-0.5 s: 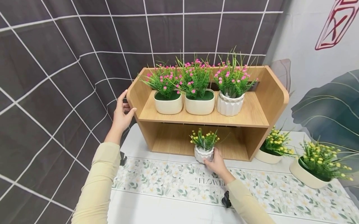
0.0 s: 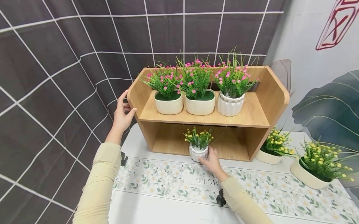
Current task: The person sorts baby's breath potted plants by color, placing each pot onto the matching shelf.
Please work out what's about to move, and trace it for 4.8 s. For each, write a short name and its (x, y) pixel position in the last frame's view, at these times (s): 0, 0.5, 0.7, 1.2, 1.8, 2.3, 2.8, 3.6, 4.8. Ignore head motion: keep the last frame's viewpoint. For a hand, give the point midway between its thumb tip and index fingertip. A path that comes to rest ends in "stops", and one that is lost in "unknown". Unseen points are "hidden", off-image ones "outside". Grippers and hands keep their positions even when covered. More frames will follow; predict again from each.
yellow flowers in round white ribbed pot: (199, 146) (193, 144) (190, 143) (186, 141) (181, 139) (178, 138) stops
right hand: (206, 153) (200, 151) (198, 151) (195, 148) (190, 146) (186, 144) (182, 142) (184, 144) (199, 157)

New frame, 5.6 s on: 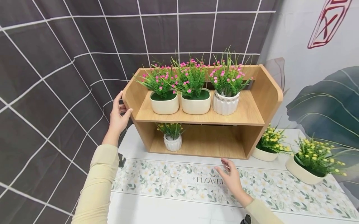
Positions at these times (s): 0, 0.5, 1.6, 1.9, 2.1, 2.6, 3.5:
right hand: (222, 164) (246, 159) (275, 156) (275, 152) (276, 150) (274, 153) (272, 157)

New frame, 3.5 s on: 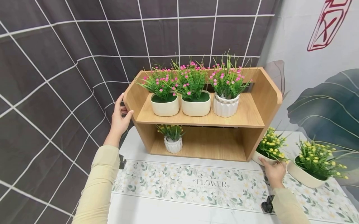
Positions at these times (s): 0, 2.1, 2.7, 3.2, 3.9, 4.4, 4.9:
yellow flowers in cream oval pot: (269, 150) (268, 174) (257, 173) (247, 171) (232, 163) (224, 156) (221, 153)
right hand: (272, 160) (275, 183) (261, 183) (254, 180) (241, 170) (232, 163) (228, 160)

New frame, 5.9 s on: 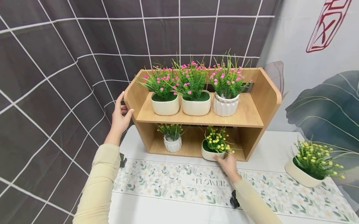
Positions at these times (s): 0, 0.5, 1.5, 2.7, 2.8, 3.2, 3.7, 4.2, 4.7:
yellow flowers in cream oval pot: (215, 145) (210, 143) (202, 141) (193, 139) stops
right hand: (220, 153) (217, 151) (209, 147) (202, 146) (202, 146) (203, 145) (204, 145) (206, 145) (210, 149)

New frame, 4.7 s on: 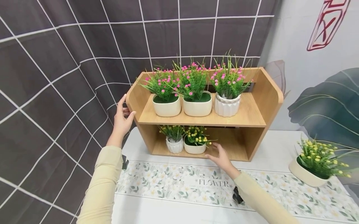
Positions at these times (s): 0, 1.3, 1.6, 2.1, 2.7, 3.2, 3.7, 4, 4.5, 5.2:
yellow flowers in cream oval pot: (314, 164) (314, 164) (314, 164) (314, 164) (314, 164) (314, 164) (314, 164) (315, 165) (311, 168) (296, 177)
right hand: (212, 150) (256, 162) (273, 167) (301, 176) (328, 183) (328, 179) (328, 179) (326, 179) (325, 182) (312, 191)

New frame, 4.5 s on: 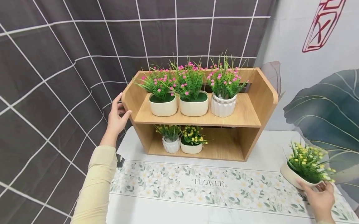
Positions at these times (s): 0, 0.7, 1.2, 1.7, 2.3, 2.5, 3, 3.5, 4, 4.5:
yellow flowers in cream oval pot: (305, 168) (291, 177) (277, 179) (264, 180) (248, 169) (244, 165) (235, 157) (231, 150) (228, 149) (225, 146)
right hand: (318, 182) (306, 191) (290, 191) (277, 193) (261, 182) (257, 177) (246, 167) (241, 161) (237, 159) (237, 156)

